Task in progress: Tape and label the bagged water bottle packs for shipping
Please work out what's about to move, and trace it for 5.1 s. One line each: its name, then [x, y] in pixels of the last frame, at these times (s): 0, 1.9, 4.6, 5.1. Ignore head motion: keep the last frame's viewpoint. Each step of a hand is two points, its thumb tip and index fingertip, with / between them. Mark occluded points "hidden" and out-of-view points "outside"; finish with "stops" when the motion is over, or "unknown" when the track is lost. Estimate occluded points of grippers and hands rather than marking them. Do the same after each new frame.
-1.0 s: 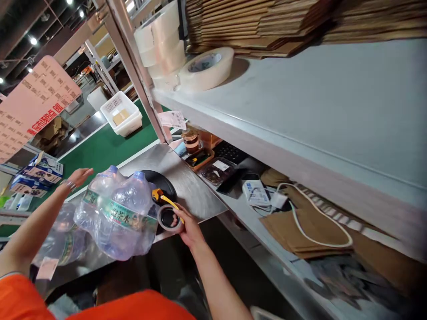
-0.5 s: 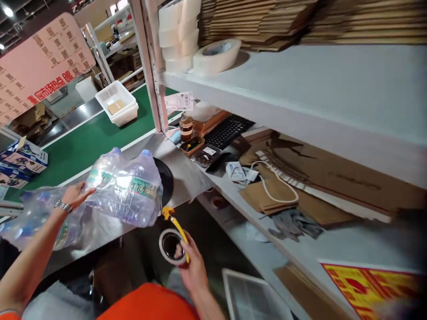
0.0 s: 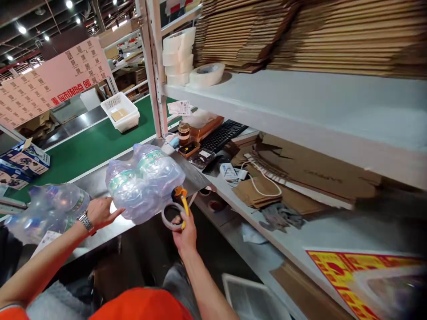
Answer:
shrink-wrapped water bottle pack: [143, 182] [141, 167] [146, 180] [137, 163]
yellow tape dispenser with tape roll: [176, 211] [182, 171] [174, 256] [167, 245]
left hand: [121, 206]/[112, 205] [144, 203]/[141, 195] [165, 144]/[162, 136] [122, 134]/[115, 139]
right hand: [180, 213]/[183, 206] [182, 170]/[182, 170] [180, 257]/[184, 247] [173, 245]/[175, 235]

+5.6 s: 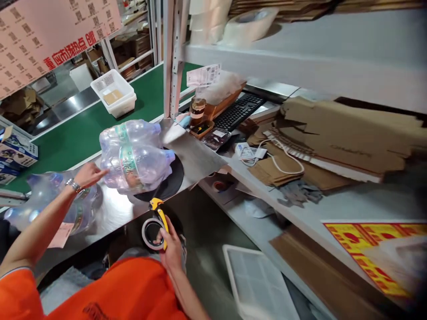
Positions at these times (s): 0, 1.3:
shrink-wrapped water bottle pack: [135, 158] [156, 148]
yellow tape dispenser with tape roll: [155, 228] [196, 234]
left hand: [107, 169]/[101, 179] [150, 105]/[138, 103]
right hand: [161, 228]/[163, 216] [205, 234]/[204, 225]

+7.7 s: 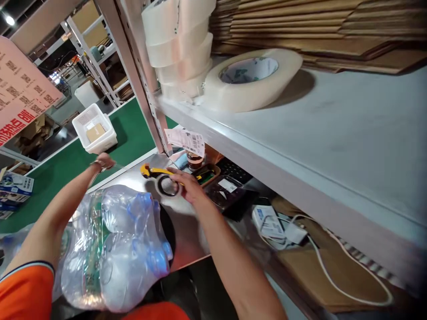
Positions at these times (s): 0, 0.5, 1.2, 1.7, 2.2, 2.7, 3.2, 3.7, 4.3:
shrink-wrapped water bottle pack: [115, 249] [107, 254] [96, 261] [79, 288] [93, 298] [106, 300] [106, 301] [101, 292] [97, 283]
yellow tape dispenser with tape roll: [163, 180] [171, 217] outside outside outside outside outside outside outside
right hand: [169, 178]/[166, 171] [172, 210]/[167, 204] outside outside outside outside/[185, 305] outside outside outside

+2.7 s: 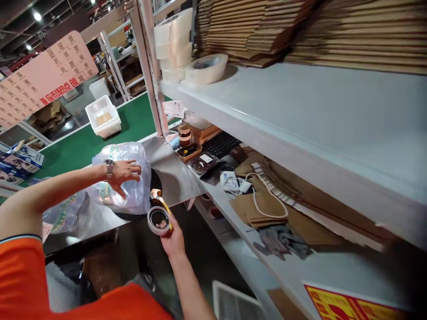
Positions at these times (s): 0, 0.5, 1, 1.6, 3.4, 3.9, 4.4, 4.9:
shrink-wrapped water bottle pack: [122, 178] [122, 179] [118, 180] [114, 182] [113, 176] [112, 178] [110, 175] [113, 173]
yellow tape dispenser with tape roll: [159, 215] [172, 232] [158, 249] [151, 231] [141, 252] [138, 240] [105, 272] [104, 222]
left hand: [124, 197]/[138, 183] [142, 153]/[131, 146] unknown
right hand: [168, 213]/[166, 209] [182, 234]/[179, 228] [167, 255]/[168, 243] [156, 238]/[161, 227] [144, 259]/[151, 250] [140, 247]/[149, 238] [111, 270]/[117, 256] [99, 222]/[103, 216]

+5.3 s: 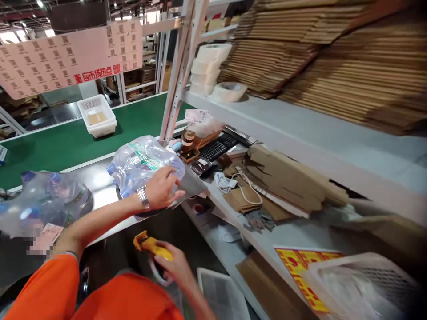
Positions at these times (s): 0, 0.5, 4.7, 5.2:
shrink-wrapped water bottle pack: [145, 169] [144, 168] [148, 181] [145, 173]
yellow tape dispenser with tape roll: [156, 256] [179, 222] [197, 223] [191, 200]
left hand: [184, 191]/[180, 185] [157, 190]/[153, 200] [129, 148]/[124, 150] [117, 152]/[119, 154]
right hand: [155, 255]/[153, 244] [178, 246]/[183, 230] [189, 207]/[189, 204] [174, 174]/[176, 176]

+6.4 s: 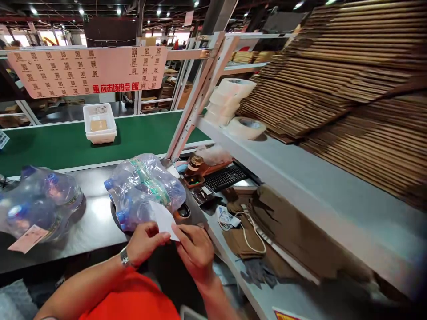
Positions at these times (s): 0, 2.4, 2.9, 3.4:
white shipping label: [165, 220] [201, 297] [185, 243] [174, 205]
left hand: [171, 234]/[172, 236] [179, 299]/[177, 295] [108, 242]/[120, 241] [126, 227]/[131, 211]
right hand: [183, 234]/[172, 225] [209, 306]/[210, 307] unknown

